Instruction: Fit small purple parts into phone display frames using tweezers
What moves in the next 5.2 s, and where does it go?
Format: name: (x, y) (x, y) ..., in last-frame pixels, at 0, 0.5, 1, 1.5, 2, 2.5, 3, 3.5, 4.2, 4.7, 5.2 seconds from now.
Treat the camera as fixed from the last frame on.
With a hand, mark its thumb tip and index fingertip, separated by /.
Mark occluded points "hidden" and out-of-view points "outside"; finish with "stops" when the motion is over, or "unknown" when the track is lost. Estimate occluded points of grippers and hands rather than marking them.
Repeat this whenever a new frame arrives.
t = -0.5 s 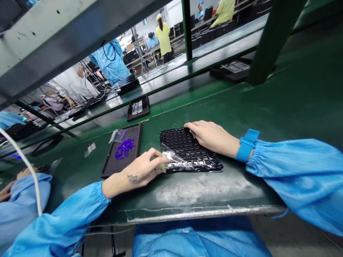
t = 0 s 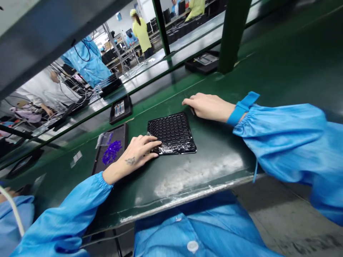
black plastic grid tray: (171, 134) (171, 134) (176, 131) (169, 135) (161, 143) (154, 152) (160, 149) (165, 138) (222, 99) (242, 92) (236, 90)
crumpled clear tape: (156, 146) (159, 146) (172, 145) (163, 150) (150, 160) (143, 166) hidden hidden hidden (219, 107) (219, 107)
black tweezers: (192, 109) (191, 102) (161, 129) (161, 128) (158, 133) (154, 138) (162, 136) (178, 117) (259, 77) (288, 71) (177, 118)
left hand: (157, 154)/(161, 143) (158, 150)/(161, 141) (167, 147)/(171, 140) (154, 156)/(161, 149) (142, 169)/(150, 159) (132, 180)/(143, 170) (149, 168)/(155, 159) (165, 146)/(162, 145) (220, 123)/(227, 98) (194, 107)/(190, 67) (109, 174)/(106, 167)
right hand: (193, 108)/(183, 106) (194, 103)/(187, 102) (160, 130)/(154, 127) (163, 129)/(155, 127) (157, 134)/(150, 131) (152, 140)/(147, 136) (160, 137)/(151, 135) (174, 117)/(168, 116) (243, 78)/(244, 70) (273, 73)/(271, 70) (167, 122)/(160, 112)

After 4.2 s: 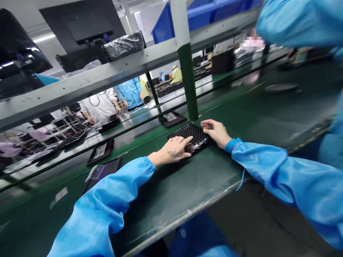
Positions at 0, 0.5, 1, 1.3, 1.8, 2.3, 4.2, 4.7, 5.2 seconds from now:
black plastic grid tray: (190, 138) (204, 134) stops
black tweezers: (208, 126) (223, 124) (159, 150) (148, 161) (137, 189) hidden hidden hidden hidden
black foam phone tray: (171, 119) (171, 119) (171, 119) (171, 119) (171, 119) (166, 122) (143, 197) stops
phone display frame: (170, 116) (170, 116) (170, 116) (170, 116) (170, 116) (165, 119) (144, 189) stops
left hand: (190, 155)/(192, 138) (171, 143)/(166, 119) (95, 207)/(92, 199) (101, 206)/(97, 205) (130, 146)/(129, 145) (166, 124)/(164, 122) (94, 179)/(95, 181) (96, 186)/(97, 189) (109, 175)/(110, 175)
right hand: (200, 126)/(199, 122) (216, 124)/(215, 122) (152, 153)/(148, 146) (142, 165)/(137, 160) (141, 193)/(133, 196) (145, 205)/(142, 201) unknown

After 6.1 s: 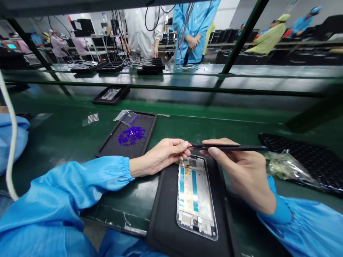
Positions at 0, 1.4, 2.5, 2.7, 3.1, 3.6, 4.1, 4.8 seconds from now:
black tweezers: (228, 147) (216, 140) (199, 148) (203, 149) (200, 149) (202, 149) (201, 149) (234, 134)
black foam phone tray: (192, 201) (192, 201) (192, 201) (192, 201) (192, 201) (192, 201) (192, 201) (196, 208)
phone display frame: (195, 196) (195, 193) (191, 190) (193, 192) (189, 189) (186, 188) (183, 188) (199, 202)
small purple part: (190, 146) (196, 146) (185, 158) hidden hidden hidden hidden hidden
left hand: (193, 142)/(190, 148) (189, 237)/(203, 200) (196, 220)/(196, 218) (191, 221)/(193, 219) (191, 218)/(201, 217) (190, 216)/(199, 215) (196, 235)/(197, 209) outside/(180, 225)
right hand: (208, 146)/(204, 143) (202, 138)/(201, 141) (191, 151)/(190, 152) (195, 151)/(192, 150) (194, 152)/(191, 153) (193, 152)/(191, 151) (193, 152)/(191, 152) (217, 130)/(214, 131)

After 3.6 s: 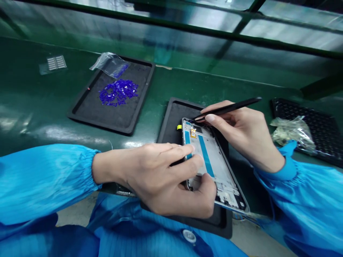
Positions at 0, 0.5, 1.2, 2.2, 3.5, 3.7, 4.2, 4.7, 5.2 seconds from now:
black plastic grid tray: (310, 128) (310, 128) (310, 128) (310, 128) (260, 97) (256, 97) (259, 102) (262, 102) (252, 99)
crumpled clear tape: (292, 133) (292, 133) (292, 133) (292, 133) (279, 104) (277, 103) hidden hidden hidden
black tweezers: (228, 109) (227, 109) (299, 82) (244, 150) (254, 151) stops
black foam phone tray: (195, 166) (195, 166) (204, 179) (209, 41) hidden hidden hidden hidden hidden
phone display frame: (210, 164) (211, 168) (216, 177) (217, 37) hidden hidden hidden hidden hidden
left hand: (194, 184)/(206, 183) (203, 205)/(203, 177) (186, 215)/(178, 187) (187, 66)/(189, 55) (290, 120)/(276, 105) (288, 102)/(278, 96) (288, 109)/(295, 107) (304, 115)/(286, 112) (263, 112)/(250, 119)
right hand: (204, 115)/(200, 114) (205, 115)/(200, 115) (251, 81)/(240, 85) (239, 131)/(227, 129) (295, 118)/(280, 106) (291, 117)/(283, 105) (294, 117)/(290, 109) (291, 119)/(291, 112) (300, 116)/(287, 110)

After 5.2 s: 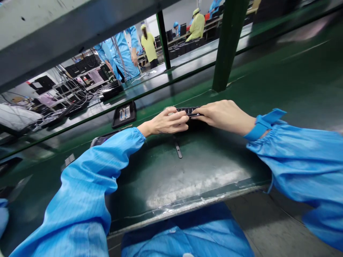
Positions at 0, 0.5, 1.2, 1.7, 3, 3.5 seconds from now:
black plastic grid tray: (190, 112) (195, 110) (199, 107) (196, 106) (197, 106) (193, 107)
left hand: (179, 122)/(183, 128) (185, 122)/(190, 110) (194, 113)/(195, 114) (186, 116)/(188, 118) (191, 113)/(188, 115) (181, 122)/(181, 123)
right hand: (194, 116)/(193, 114) (196, 110)/(199, 111) (197, 107)/(201, 110) (199, 108)/(202, 108) (197, 107)/(201, 110) (197, 108)/(196, 109)

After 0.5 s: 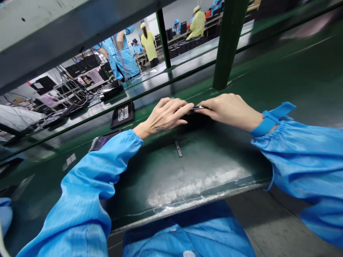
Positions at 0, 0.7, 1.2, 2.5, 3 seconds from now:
left hand: (185, 121)/(190, 109) (194, 112)/(195, 113) (186, 115)/(188, 117) (191, 112)/(189, 113) (181, 121)/(182, 122)

